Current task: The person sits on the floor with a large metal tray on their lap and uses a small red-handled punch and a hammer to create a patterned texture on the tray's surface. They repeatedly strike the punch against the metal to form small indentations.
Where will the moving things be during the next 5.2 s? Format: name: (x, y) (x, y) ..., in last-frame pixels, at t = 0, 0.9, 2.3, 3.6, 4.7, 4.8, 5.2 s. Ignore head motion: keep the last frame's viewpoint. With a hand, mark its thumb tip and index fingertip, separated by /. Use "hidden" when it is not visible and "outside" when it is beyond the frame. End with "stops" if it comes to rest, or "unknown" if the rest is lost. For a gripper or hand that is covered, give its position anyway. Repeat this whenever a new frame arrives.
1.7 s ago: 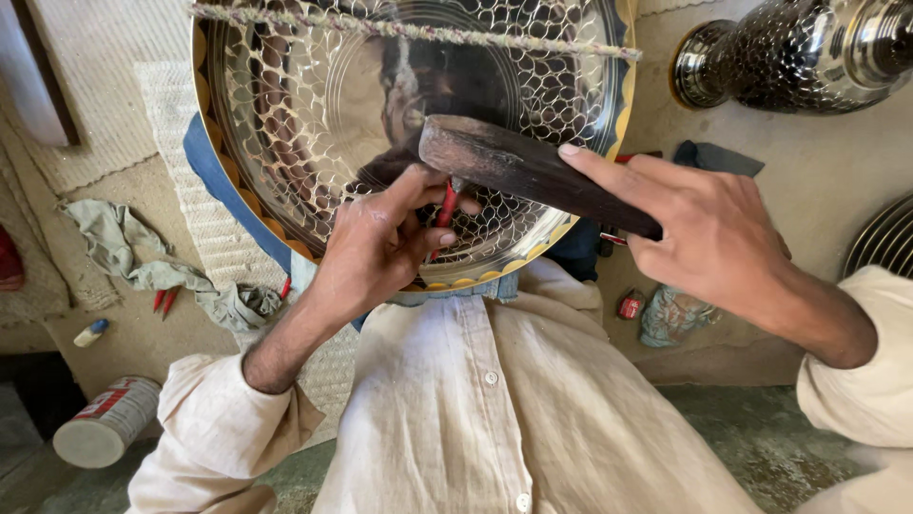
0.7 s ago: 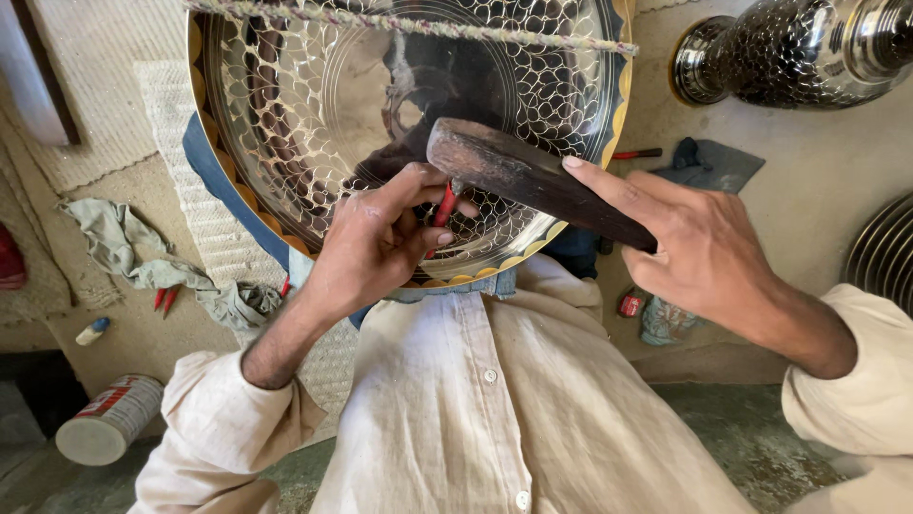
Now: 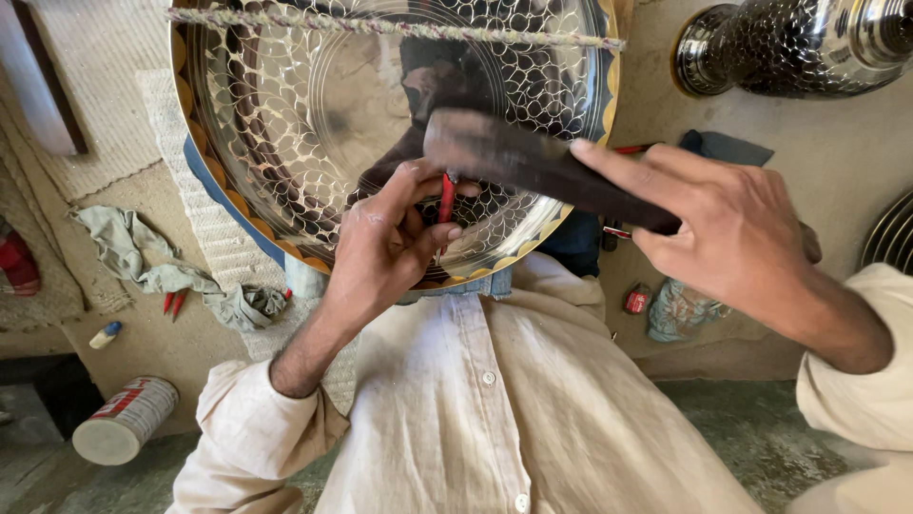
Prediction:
dark wooden mallet stick: (571, 177) (560, 173) (575, 133) (727, 83) (620, 90) (563, 163) (600, 102)
red-handled punch: (447, 198) (449, 199) (451, 197) (460, 192) (467, 186) stops
left hand: (450, 232)/(442, 163) (451, 228)/(443, 161) (451, 229)/(446, 164) (469, 223)/(451, 162) (470, 221)/(458, 153) stops
right hand: (635, 216)/(609, 129) (625, 214)/(596, 94) (629, 216)/(585, 117) (659, 176)/(707, 58) (635, 193)/(613, 79) (638, 196)/(605, 89) (632, 197)/(628, 64)

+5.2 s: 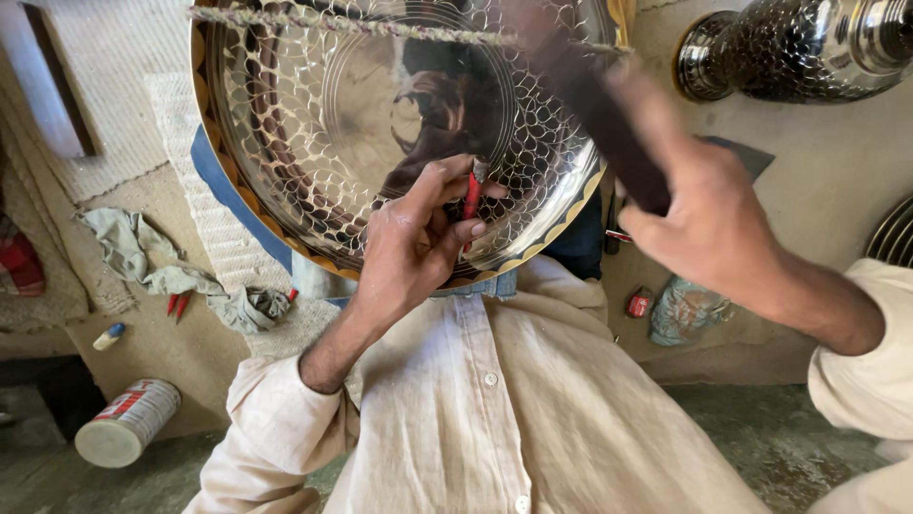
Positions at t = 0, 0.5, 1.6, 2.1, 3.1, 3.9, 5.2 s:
dark wooden mallet stick: (599, 114) (554, 172) (605, 118) (556, 180) (718, 111) (557, 159) (656, 121)
right hand: (630, 206)/(626, 78) (631, 201)/(628, 72) (629, 215)/(631, 84) (632, 215)/(608, 110) (642, 192)/(724, 50) (629, 211)/(625, 94) (583, 221)/(624, 180)

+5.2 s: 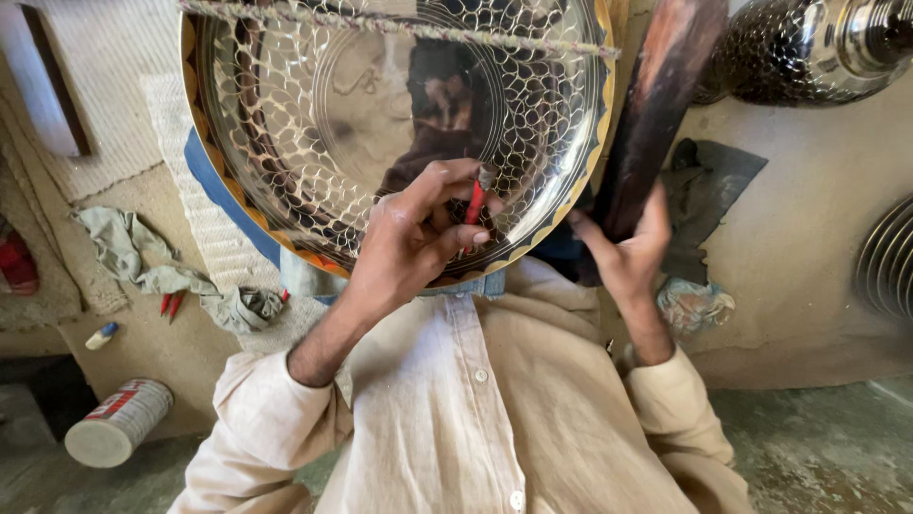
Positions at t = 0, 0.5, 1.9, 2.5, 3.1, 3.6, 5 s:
dark wooden mallet stick: (649, 121) (602, 142) (545, 171) (618, 105) (554, 170) (683, 180) (562, 138)
red-handled punch: (476, 201) (474, 202) (477, 204) (479, 202) (476, 208) (434, 189) (467, 202)
left hand: (476, 237)/(469, 173) (478, 233)/(471, 170) (476, 229)/(477, 168) (473, 230)/(481, 170) (476, 230)/(479, 171) (455, 213)/(427, 160) (468, 230)/(474, 167)
right hand: (577, 220)/(618, 180) (616, 228)/(655, 132) (615, 220)/(630, 91) (620, 221)/(623, 101) (631, 210)/(622, 104) (575, 216)/(625, 180) (613, 207)/(642, 138)

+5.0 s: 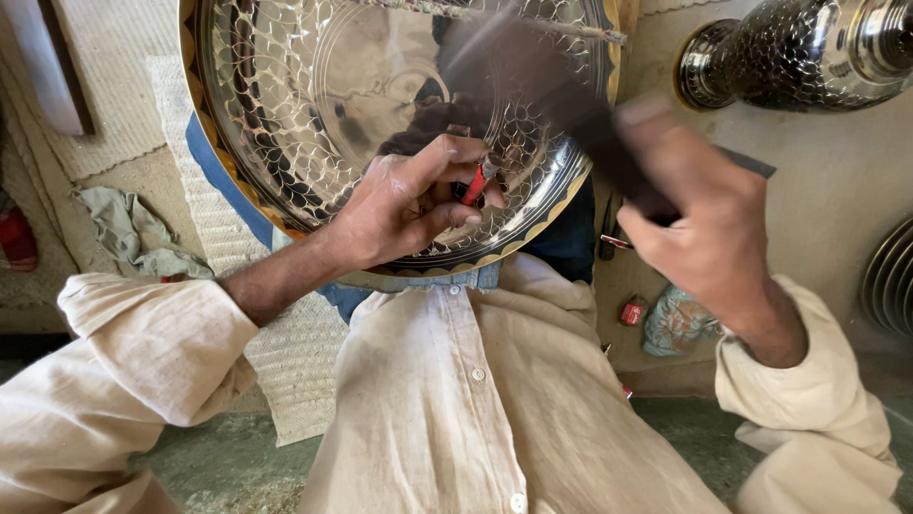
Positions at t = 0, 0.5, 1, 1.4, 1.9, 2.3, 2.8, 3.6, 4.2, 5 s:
dark wooden mallet stick: (578, 121) (563, 126) (561, 149) (567, 156) (563, 176) (593, 164) (766, 153) (551, 149) (613, 134) (640, 133)
left hand: (475, 214)/(485, 148) (476, 213)/(488, 153) (480, 217)/(496, 159) (479, 217)/(493, 164) (479, 218)/(500, 161) (473, 212)/(489, 151) (473, 216)/(490, 154) (472, 216)/(491, 164) (477, 215)/(498, 158) (480, 218)/(502, 163)
right hand: (625, 196)/(663, 120) (618, 201)/(626, 102) (620, 203)/(640, 104) (625, 216)/(638, 127) (628, 235)/(625, 154) (623, 228)/(646, 156) (633, 214)/(737, 147) (606, 202)/(636, 113) (611, 205)/(633, 134) (609, 226)/(637, 129)

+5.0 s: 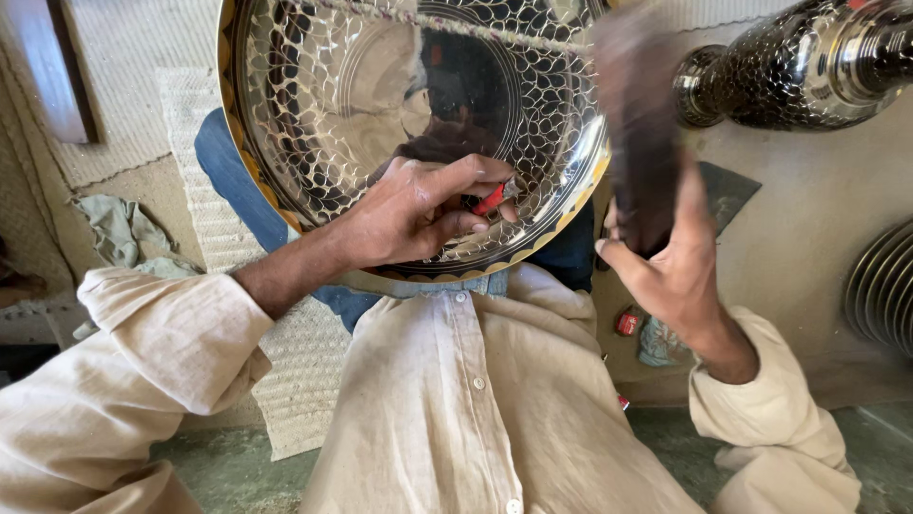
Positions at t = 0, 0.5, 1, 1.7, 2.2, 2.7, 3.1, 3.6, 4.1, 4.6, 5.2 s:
dark wooden mallet stick: (642, 150) (569, 188) (631, 196) (640, 187) (631, 196) (660, 156) (678, 145) (564, 193) (618, 183) (660, 169) (635, 171)
right hand: (611, 237)/(640, 146) (615, 244)/(632, 163) (623, 259)/(645, 187) (663, 246)/(701, 191) (613, 250)/(656, 187) (608, 239)/(664, 149) (608, 236)/(641, 162) (612, 240)/(651, 167) (617, 245)/(656, 167) (631, 242)/(644, 179) (622, 234)/(663, 163)

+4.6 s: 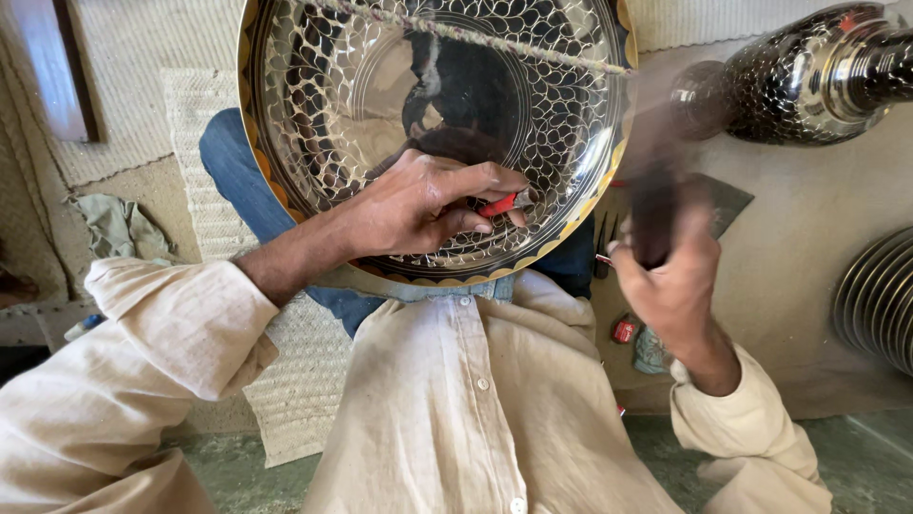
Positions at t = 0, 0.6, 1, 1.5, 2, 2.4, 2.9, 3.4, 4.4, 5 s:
dark wooden mallet stick: (656, 178) (633, 179) (575, 190) (693, 234) (782, 274) (629, 208) (700, 174) (653, 182) (707, 189) (581, 206)
red-handled punch: (498, 206) (498, 208) (493, 204) (481, 163) (499, 211) (499, 213) (501, 212) (500, 215) (501, 224) (507, 227)
large round patterned metal tray: (437, 90) (437, 90) (437, 90) (436, 98) (428, 110) stops
left hand: (487, 231)/(515, 184) (489, 230)/(523, 183) (487, 231)/(514, 196) (477, 192)/(494, 141) (487, 240)/(528, 190) (488, 240)/(529, 190) (490, 240)/(532, 192) (487, 241)/(531, 195) (497, 247)/(531, 190) (500, 252)/(534, 198)
right hand: (628, 249)/(641, 187) (619, 241)/(659, 172) (629, 240)/(634, 176) (580, 245)/(652, 214) (653, 281)/(773, 270) (606, 266)/(653, 215) (609, 250)/(671, 186) (618, 254)/(646, 186) (602, 253)/(655, 217) (639, 259)/(672, 226)

